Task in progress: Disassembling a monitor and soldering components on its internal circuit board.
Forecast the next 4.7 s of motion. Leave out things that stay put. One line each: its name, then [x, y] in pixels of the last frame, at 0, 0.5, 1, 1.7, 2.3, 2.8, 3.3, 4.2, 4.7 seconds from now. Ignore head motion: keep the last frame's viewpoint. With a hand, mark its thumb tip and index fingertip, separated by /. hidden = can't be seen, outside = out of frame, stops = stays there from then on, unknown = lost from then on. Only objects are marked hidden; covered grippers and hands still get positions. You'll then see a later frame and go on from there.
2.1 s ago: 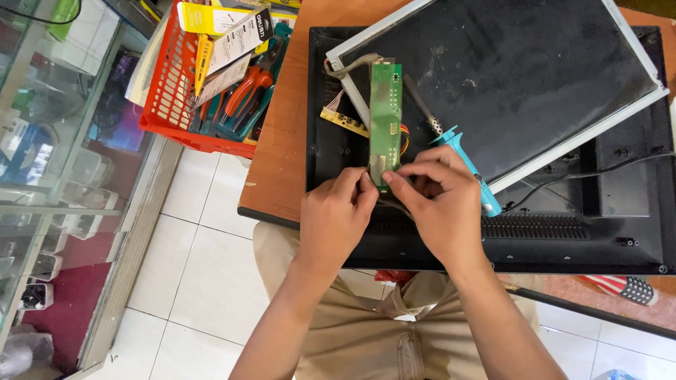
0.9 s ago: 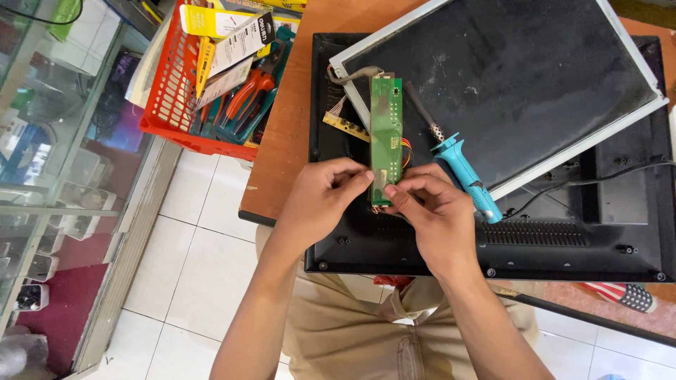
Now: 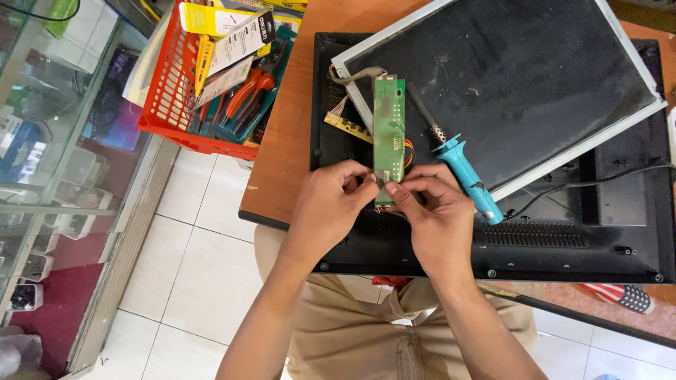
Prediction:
left hand: [376, 176]/[378, 178] [374, 164]/[382, 169] [368, 168]/[381, 175] [379, 183]/[380, 169] [380, 186]/[379, 170] [381, 189]/[376, 173] [371, 178]/[378, 170] [378, 185]/[377, 176] [378, 181]/[378, 185]
right hand: [393, 182]/[393, 194] [395, 186]/[394, 196] [396, 184]/[396, 196] [394, 185]/[403, 193] [396, 184]/[403, 180] [396, 197]/[403, 178] [380, 204]/[400, 167] [382, 196]/[401, 167] [380, 193]/[401, 164]

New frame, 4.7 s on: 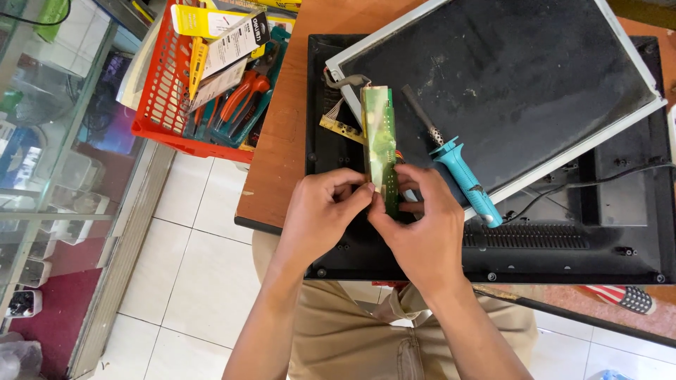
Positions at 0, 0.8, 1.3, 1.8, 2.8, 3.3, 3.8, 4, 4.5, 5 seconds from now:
long green circuit board with plastic cover: [380, 153] [381, 160] [383, 158] [367, 168] [364, 177] [365, 176] [369, 171] [375, 170] stops
left hand: [375, 186]/[374, 189] [373, 178]/[373, 200] [382, 188]/[377, 186] [351, 164]/[364, 187] [373, 169]/[362, 198] [389, 196]/[367, 197] [385, 196]/[368, 187] [373, 196]/[371, 170] [360, 200]/[369, 152] [370, 221]/[368, 147]
right hand: [377, 198]/[397, 168] [379, 193]/[397, 162] [377, 168]/[396, 152] [367, 182]/[380, 152] [393, 181]/[389, 144] [397, 187]/[384, 141] [383, 186]/[390, 139] [388, 181]/[393, 133] [368, 204]/[381, 134] [380, 192]/[387, 131]

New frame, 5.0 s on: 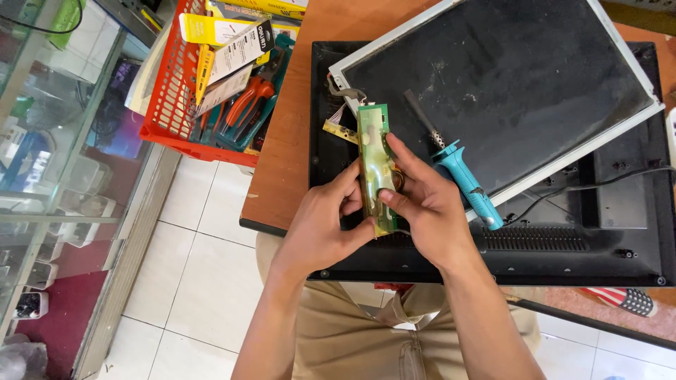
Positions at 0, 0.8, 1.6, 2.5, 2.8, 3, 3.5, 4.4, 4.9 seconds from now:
left hand: [371, 223]/[369, 150] [371, 213]/[372, 155] [369, 211]/[373, 201] [381, 208]/[374, 206] [375, 207]/[374, 205] [372, 207]/[373, 204] [378, 206]/[374, 199] [378, 206]/[375, 200] [382, 201]/[375, 198]

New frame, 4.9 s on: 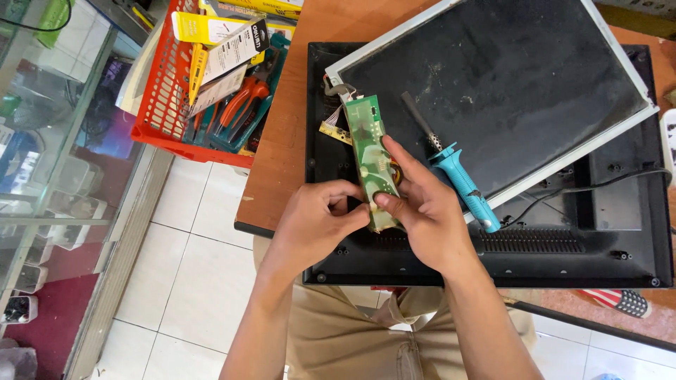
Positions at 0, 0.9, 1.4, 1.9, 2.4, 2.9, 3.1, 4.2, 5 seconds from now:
long green circuit board with plastic cover: [373, 163] [375, 161] [373, 160] [379, 160] [385, 168] [386, 167] [386, 167] [382, 164] [382, 162]
left hand: [380, 203]/[373, 201] [381, 207]/[370, 201] [370, 202]/[372, 195] [369, 192]/[372, 197] [372, 197]/[376, 198] [384, 211]/[374, 215] [380, 211]/[377, 207] [368, 199]/[369, 211] [379, 208]/[375, 211]
right hand: [380, 202]/[386, 146] [386, 192]/[389, 143] [388, 192]/[390, 145] [375, 228]/[383, 179] [389, 223]/[384, 209] [398, 218]/[386, 210] [395, 219]/[386, 211] [387, 225]/[385, 220] [386, 212]/[389, 197]

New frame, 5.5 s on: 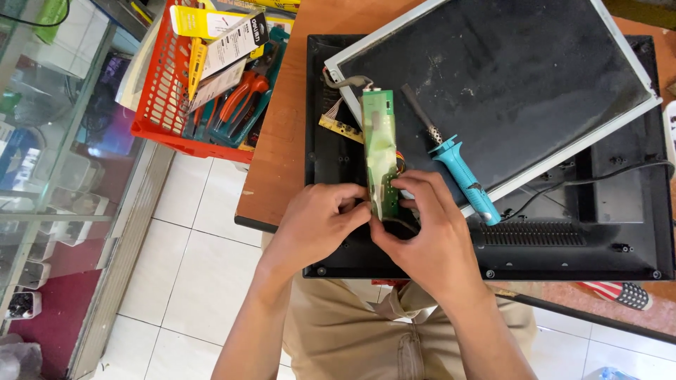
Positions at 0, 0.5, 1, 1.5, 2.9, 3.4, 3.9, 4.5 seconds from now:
long green circuit board with plastic cover: [380, 155] [380, 155] [380, 157] [370, 153] [368, 152] [369, 153] [363, 154] [371, 150]
left hand: [379, 202]/[376, 206] [377, 202]/[373, 205] [377, 203]/[370, 213] [378, 201]/[368, 214] [365, 182]/[357, 217] [374, 182]/[356, 216] [371, 184]/[356, 219] [361, 172]/[371, 182]
right hand: [373, 216]/[394, 185] [378, 212]/[390, 190] [381, 214]/[390, 191] [374, 209]/[389, 184] [377, 204]/[389, 186] [377, 205]/[388, 187] [376, 202]/[386, 182] [376, 199]/[389, 178]

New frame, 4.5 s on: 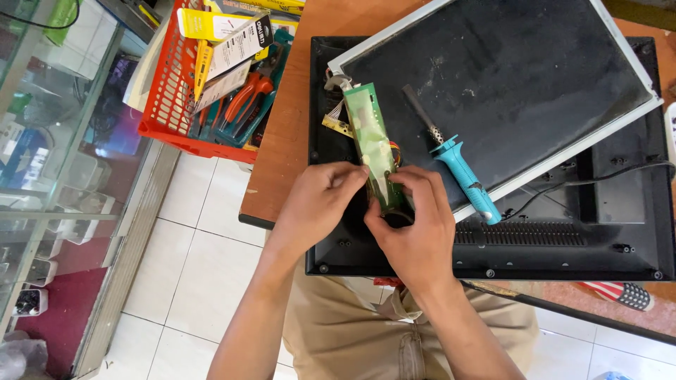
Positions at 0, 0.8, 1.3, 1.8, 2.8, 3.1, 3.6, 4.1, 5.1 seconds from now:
long green circuit board with plastic cover: [374, 149] [376, 149] [376, 147] [374, 151] [373, 166] [371, 171] [375, 166] [367, 166] [359, 174]
left hand: [364, 171]/[373, 181] [356, 147]/[365, 163] [368, 151]/[352, 172] [371, 152]/[348, 180] [350, 129]/[346, 161] [347, 132]/[336, 164] [359, 137]/[343, 159] [353, 126]/[354, 144] [340, 135]/[345, 131]
right hand: [378, 197]/[392, 176] [371, 184]/[387, 153] [372, 179]/[391, 148] [372, 181]/[388, 155] [361, 165]/[386, 131] [361, 168]/[382, 133] [362, 166]/[382, 131] [356, 174]/[379, 126] [365, 160]/[372, 126]

